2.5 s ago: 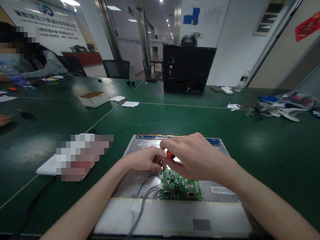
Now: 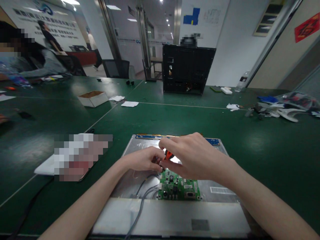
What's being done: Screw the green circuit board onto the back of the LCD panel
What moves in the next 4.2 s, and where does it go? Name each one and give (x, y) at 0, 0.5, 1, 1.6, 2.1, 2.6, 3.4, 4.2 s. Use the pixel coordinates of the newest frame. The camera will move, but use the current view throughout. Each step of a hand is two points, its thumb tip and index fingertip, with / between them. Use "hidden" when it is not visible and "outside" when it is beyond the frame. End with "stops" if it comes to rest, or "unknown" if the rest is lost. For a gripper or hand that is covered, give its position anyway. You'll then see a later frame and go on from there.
orange and black screwdriver: (169, 155) (168, 155) (168, 156) (168, 155) (168, 154) (168, 154) (167, 156) (176, 146)
right hand: (165, 159)/(165, 153) (164, 157)/(164, 152) (163, 159)/(165, 154) (164, 157)/(164, 153) (165, 157)/(163, 153) (164, 156)/(163, 151) (163, 158)/(163, 154) (172, 149)/(169, 143)

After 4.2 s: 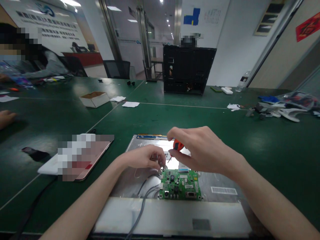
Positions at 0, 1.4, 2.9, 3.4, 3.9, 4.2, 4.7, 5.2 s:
orange and black screwdriver: (177, 146) (189, 136) (175, 168) (166, 183) (165, 184) (165, 183) (165, 185) (164, 185)
left hand: (161, 169)/(163, 167) (153, 174)/(157, 179) (157, 197)/(161, 202) (156, 197)/(162, 199) (156, 195)/(163, 199) stops
right hand: (173, 150)/(170, 143) (183, 142)/(182, 132) (169, 175)/(166, 168) (160, 191)/(160, 184) (160, 191)/(161, 185) (160, 190)/(162, 185) (158, 193)/(161, 184) (163, 192)/(161, 187)

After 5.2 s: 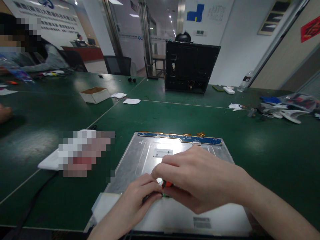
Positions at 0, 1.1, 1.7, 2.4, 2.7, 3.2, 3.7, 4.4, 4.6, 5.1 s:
right hand: (167, 190)/(165, 186) (163, 190)/(166, 183) (165, 188)/(165, 182) (168, 188)/(167, 183) (166, 189)/(167, 182) (166, 186)/(168, 180) (170, 186)/(169, 181) (162, 188)/(168, 180) (164, 193)/(169, 182) (166, 189)/(168, 183)

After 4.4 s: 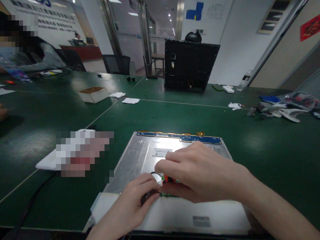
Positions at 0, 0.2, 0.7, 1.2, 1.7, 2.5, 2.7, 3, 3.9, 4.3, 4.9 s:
right hand: (161, 187)/(167, 179) (163, 192)/(168, 181) (165, 188)/(167, 182) (172, 190)/(169, 186) (161, 192)/(167, 182) (166, 188)/(169, 182) (164, 187)/(168, 181) (174, 190)/(169, 183) (171, 186)/(170, 181) (168, 186)/(170, 180) (164, 187)/(169, 179)

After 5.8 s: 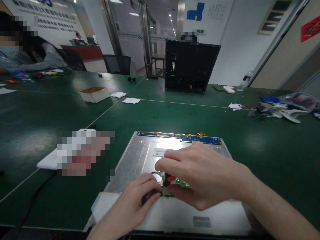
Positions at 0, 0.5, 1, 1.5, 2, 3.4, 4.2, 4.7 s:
right hand: (169, 188)/(168, 180) (165, 185)/(169, 180) (173, 186)/(170, 182) (169, 185)/(170, 180) (167, 183)/(170, 178) (165, 185)/(169, 179) (169, 186)/(170, 182) (176, 190)/(171, 186)

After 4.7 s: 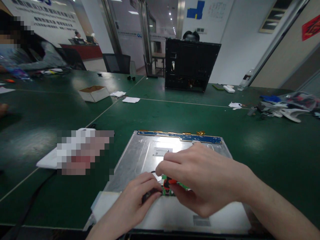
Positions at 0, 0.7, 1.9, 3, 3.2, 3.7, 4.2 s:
right hand: (176, 190)/(170, 185) (173, 192)/(172, 185) (167, 187)/(171, 181) (176, 193)/(171, 187) (176, 190)/(171, 186) (173, 191)/(171, 185) (166, 187)/(170, 181)

